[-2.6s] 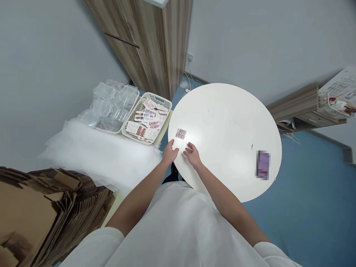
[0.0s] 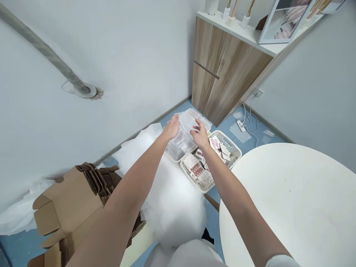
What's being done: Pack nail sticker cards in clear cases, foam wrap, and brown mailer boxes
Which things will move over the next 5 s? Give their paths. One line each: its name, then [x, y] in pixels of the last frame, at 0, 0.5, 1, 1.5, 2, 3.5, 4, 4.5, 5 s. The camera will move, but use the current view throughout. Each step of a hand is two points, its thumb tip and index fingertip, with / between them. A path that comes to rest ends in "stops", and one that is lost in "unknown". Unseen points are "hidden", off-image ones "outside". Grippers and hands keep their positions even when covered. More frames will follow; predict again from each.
clear hinged plastic case: [187, 123] [201, 141] [231, 244] outside outside outside outside outside outside
left hand: [178, 122]/[179, 115] [190, 150]/[192, 135] [222, 252]/[221, 221] outside outside outside outside outside outside
right hand: [192, 132]/[196, 120] [207, 153]/[213, 139] outside/[251, 246] outside outside outside outside outside outside

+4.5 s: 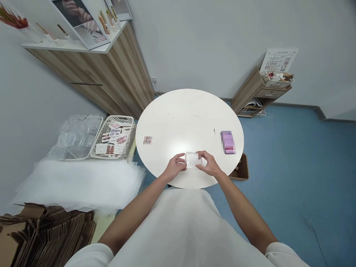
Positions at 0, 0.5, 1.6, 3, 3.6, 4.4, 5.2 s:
nail sticker card: [147, 140] [147, 140] [147, 140] [148, 141] [149, 142] [188, 160] [193, 159]
clear hinged plastic case: [192, 159] [194, 158] [192, 154] stops
left hand: [188, 165]/[185, 155] [188, 169]/[187, 159] [188, 164]/[185, 157] [147, 145]/[143, 137] [146, 147]/[145, 138] [185, 165]/[185, 154] [190, 166]/[187, 152]
right hand: [198, 164]/[199, 157] [200, 152]/[195, 153] [198, 162]/[199, 157] [152, 146]/[154, 139] [153, 146]/[154, 138] [192, 165]/[193, 154] [197, 165]/[197, 154]

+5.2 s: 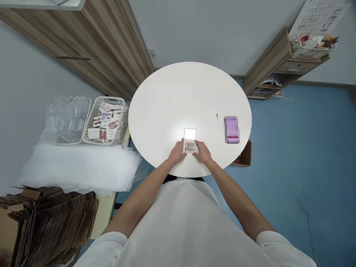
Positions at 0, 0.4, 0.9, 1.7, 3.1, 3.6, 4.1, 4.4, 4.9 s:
nail sticker card: [190, 147] [188, 151] [186, 151] [186, 152] [178, 146] [144, 138] [141, 129] [140, 126] [141, 125]
clear hinged plastic case: [190, 141] [188, 145] [186, 146] [186, 151] [178, 146] [145, 138] [141, 128] [140, 126] [141, 125]
left hand: [186, 154]/[184, 140] [183, 154]/[183, 148] [179, 154]/[178, 147] [178, 154]/[178, 148] [170, 151]/[171, 146] [135, 139]/[143, 141] unknown
right hand: [194, 154]/[195, 141] [193, 154]/[194, 145] [196, 147]/[193, 145] [193, 147]/[190, 142] [182, 149]/[184, 144] [145, 143]/[151, 135] [140, 135]/[146, 126] [140, 134]/[147, 123] [135, 152]/[131, 145]

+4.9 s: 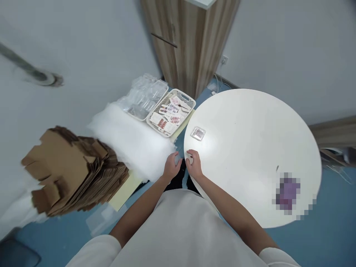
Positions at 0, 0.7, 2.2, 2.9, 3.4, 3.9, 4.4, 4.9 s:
white foam wrap sheet: [133, 141] [141, 141] [155, 144] [216, 156] [223, 156] [227, 162] [225, 160] [229, 154]
left hand: [181, 159]/[179, 152] [156, 170]/[150, 160] [167, 172]/[160, 160] [221, 180]/[221, 169] [216, 183]/[218, 173] [211, 182]/[213, 172] [214, 185]/[220, 176] [210, 172]/[212, 161]
right hand: [187, 160]/[187, 151] [166, 151]/[170, 143] [191, 167]/[184, 156] [253, 196]/[255, 188] [243, 175]/[247, 164] [262, 163]/[279, 160] [238, 175]/[244, 167] [231, 167]/[235, 159]

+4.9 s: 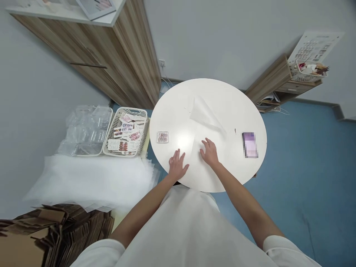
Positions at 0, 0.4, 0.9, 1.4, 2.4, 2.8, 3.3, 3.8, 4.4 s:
nail sticker card: [163, 137] [163, 137] [186, 146] [208, 165] [207, 167] [207, 167] [206, 169] hidden hidden
clear hinged plastic case: [163, 137] [163, 137] [186, 146] [208, 164] [206, 166] [206, 166] [205, 169] [204, 170] hidden
white foam wrap sheet: [201, 139] [204, 140] [204, 140] [204, 140] [202, 142] [202, 144] [202, 142] [202, 143] [201, 148]
left hand: [188, 165]/[185, 154] [156, 142]/[154, 137] [178, 153]/[179, 146] [201, 172]/[204, 164] [194, 178]/[196, 176] [193, 175]/[195, 173] [192, 168]/[196, 159] [199, 177]/[202, 172] [201, 180]/[201, 176]
right hand: [202, 150]/[202, 141] [168, 147]/[169, 137] [192, 156]/[191, 146] [216, 175]/[212, 166] [211, 179]/[209, 180] [217, 176]/[213, 178] [214, 171]/[212, 168] [206, 178]/[206, 170] [207, 182]/[206, 177]

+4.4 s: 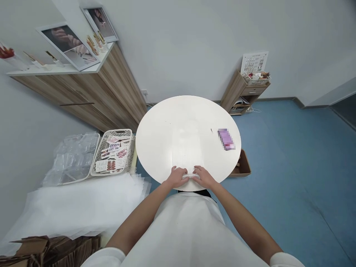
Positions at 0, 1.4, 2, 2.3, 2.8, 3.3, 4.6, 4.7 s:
white foam wrap sheet: [188, 154] [187, 153] [187, 155] [185, 155] [186, 160] [187, 164] [186, 161] [186, 161]
left hand: [188, 178]/[188, 175] [185, 177]/[186, 169] [183, 171]/[183, 169] [175, 168]/[174, 171] [174, 167]/[173, 161] [185, 179]/[185, 169] [172, 165]/[170, 160] [176, 165]/[175, 157]
right hand: [193, 178]/[193, 175] [195, 175]/[192, 168] [194, 170]/[194, 171] [194, 164]/[194, 165] [201, 163]/[200, 156] [191, 179]/[190, 170] [199, 159]/[202, 152] [195, 162]/[197, 154]

